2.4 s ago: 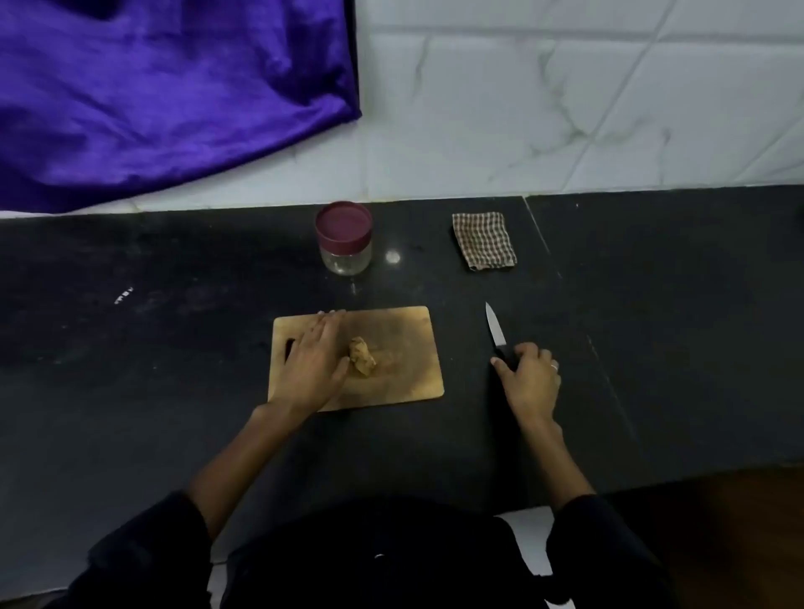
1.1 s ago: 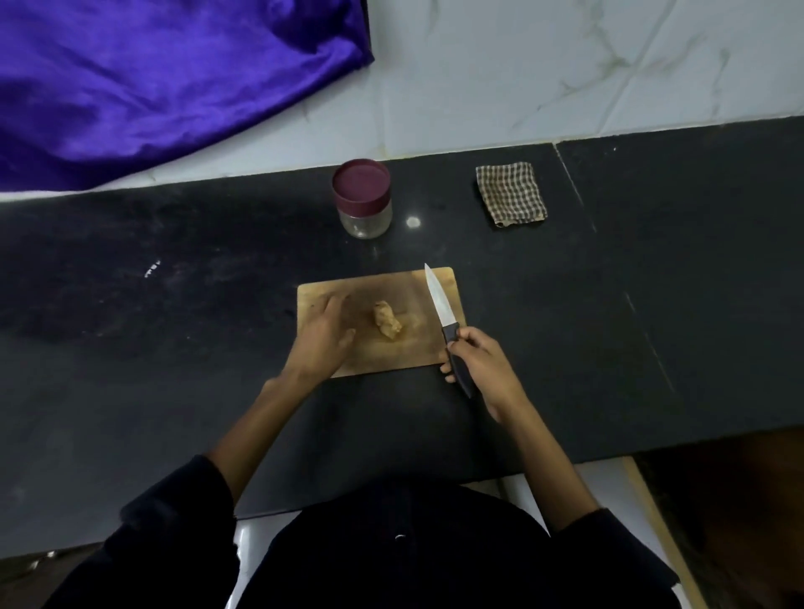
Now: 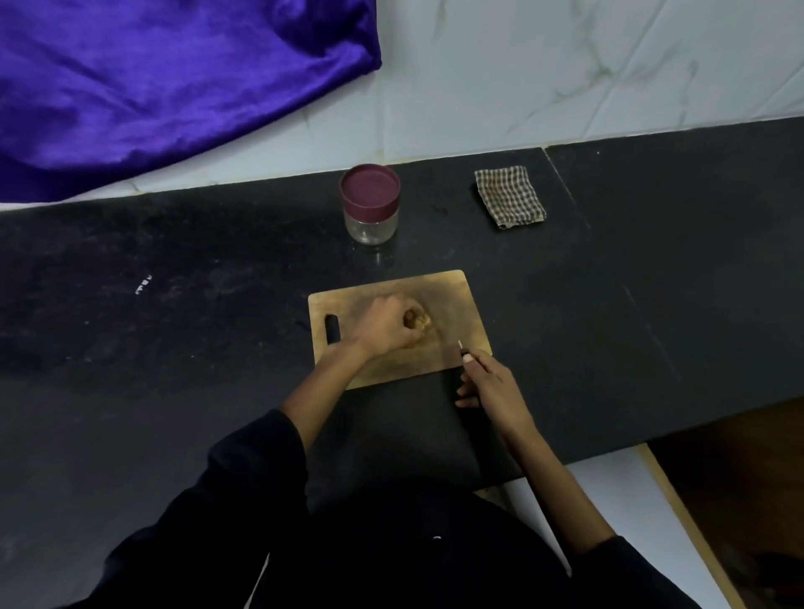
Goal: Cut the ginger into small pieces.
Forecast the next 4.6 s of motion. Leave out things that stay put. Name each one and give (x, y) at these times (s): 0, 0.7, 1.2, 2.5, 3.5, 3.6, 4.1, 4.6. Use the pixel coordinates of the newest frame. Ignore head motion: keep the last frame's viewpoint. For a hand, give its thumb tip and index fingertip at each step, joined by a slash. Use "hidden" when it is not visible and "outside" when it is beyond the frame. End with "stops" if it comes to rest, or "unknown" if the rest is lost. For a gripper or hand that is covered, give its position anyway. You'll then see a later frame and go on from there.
black-handled knife: (464, 352) (453, 344) (439, 332) (430, 319) (431, 330) (429, 328) (424, 320) (420, 312)
left hand: (420, 330)/(425, 322) (416, 317)/(416, 309) (414, 319)/(417, 304) (415, 316)/(414, 306) (407, 322)/(408, 308) stops
right hand: (465, 357)/(451, 359) (453, 358)/(450, 354) (439, 347)/(433, 349) (427, 346)/(432, 342) (429, 350)/(433, 355) (429, 349)/(431, 354) (428, 344)/(430, 344) (423, 339)/(425, 336)

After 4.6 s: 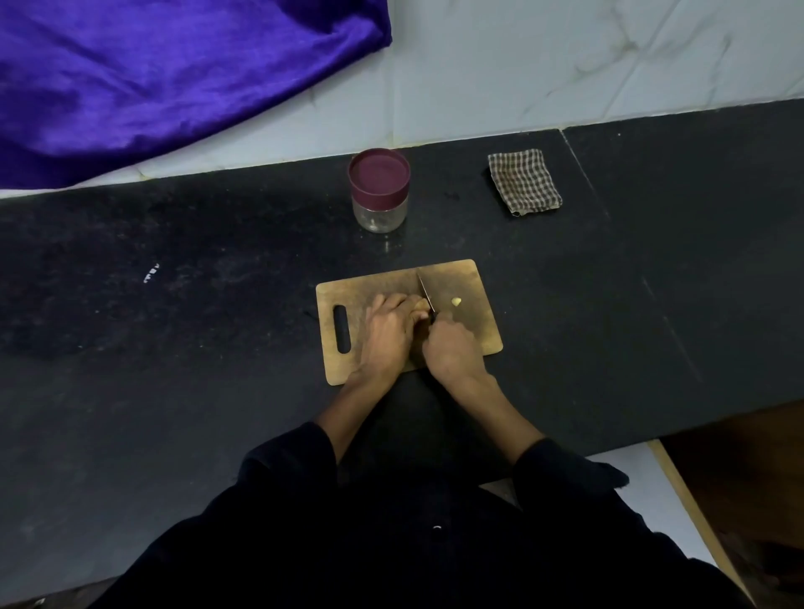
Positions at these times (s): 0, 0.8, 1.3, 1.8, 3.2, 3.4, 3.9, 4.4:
black-handled knife: (430, 303) (438, 321) (433, 312) (435, 317) (450, 319) (441, 317) stops
right hand: (432, 330)/(434, 328) (437, 343)/(441, 347) (434, 334)/(436, 332) (436, 341)/(440, 341) (449, 337)/(450, 339) (441, 337)/(444, 340) stops

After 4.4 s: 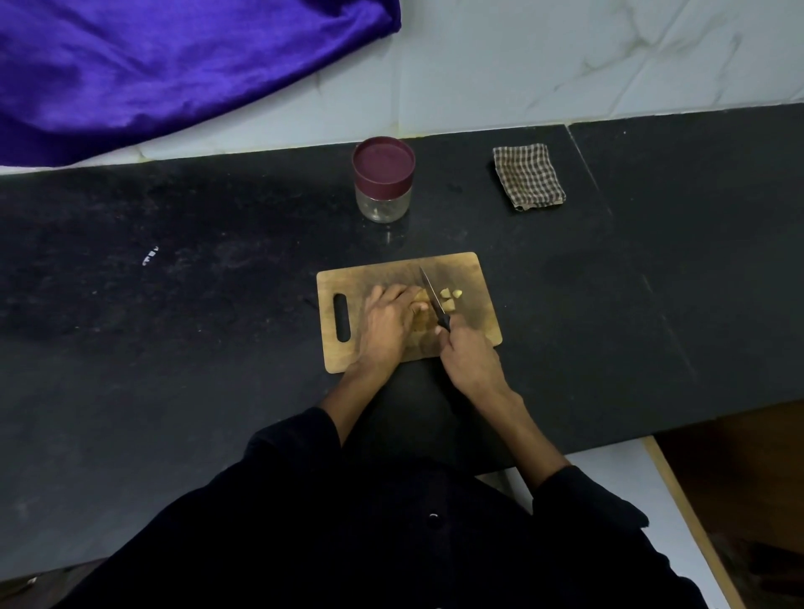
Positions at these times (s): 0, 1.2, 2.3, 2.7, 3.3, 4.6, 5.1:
black-handled knife: (437, 306) (435, 309) (427, 293) (425, 297) (452, 307) (432, 310) (430, 303)
right hand: (435, 327)/(439, 328) (437, 332)/(441, 332) (432, 320)/(431, 316) (433, 323)/(433, 320) (453, 324)/(455, 328) (429, 331)/(432, 335) (430, 326)/(434, 325)

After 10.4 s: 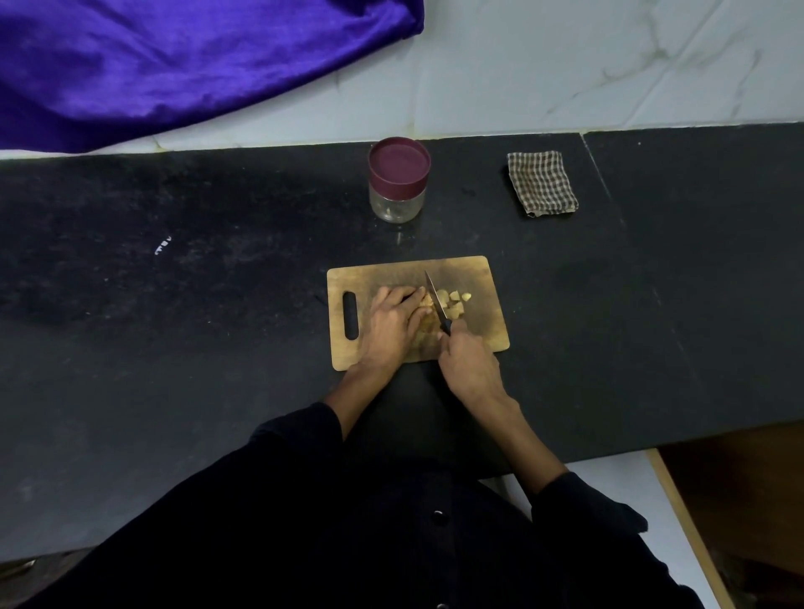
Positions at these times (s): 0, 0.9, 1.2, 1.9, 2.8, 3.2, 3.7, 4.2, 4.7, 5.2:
right hand: (439, 333)/(444, 332) (435, 328)/(439, 325) (440, 336)/(445, 335) (444, 339)/(444, 340) (438, 332)/(443, 337) (437, 331)/(441, 335) (437, 332)/(442, 333) (441, 337)/(445, 337) (438, 341)/(442, 340) (442, 348)/(445, 351)

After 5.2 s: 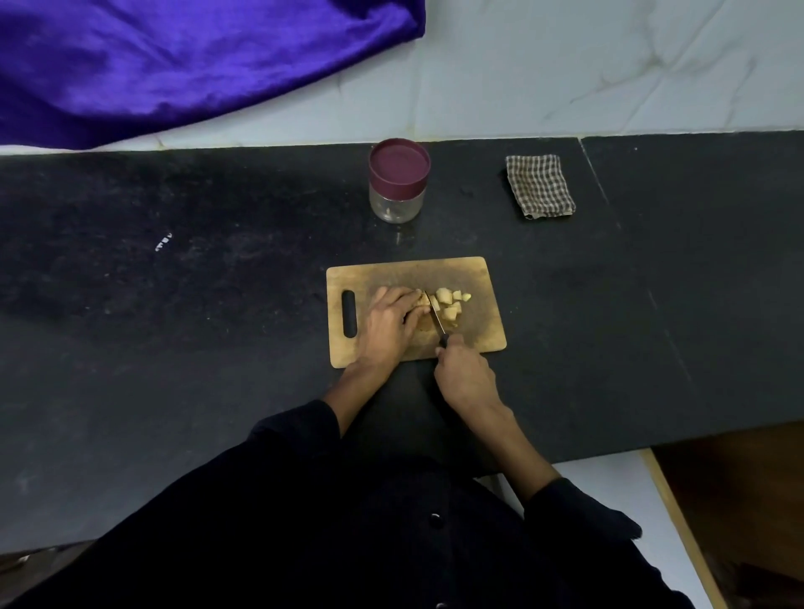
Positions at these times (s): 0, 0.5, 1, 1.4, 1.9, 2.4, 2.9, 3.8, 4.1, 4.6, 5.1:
right hand: (440, 347)/(443, 350) (444, 336)/(447, 342) (437, 337)/(442, 344) (436, 336)/(440, 340) (435, 332)/(439, 330) (438, 337)/(442, 334) (435, 333)/(437, 331) (438, 338)/(441, 343) stops

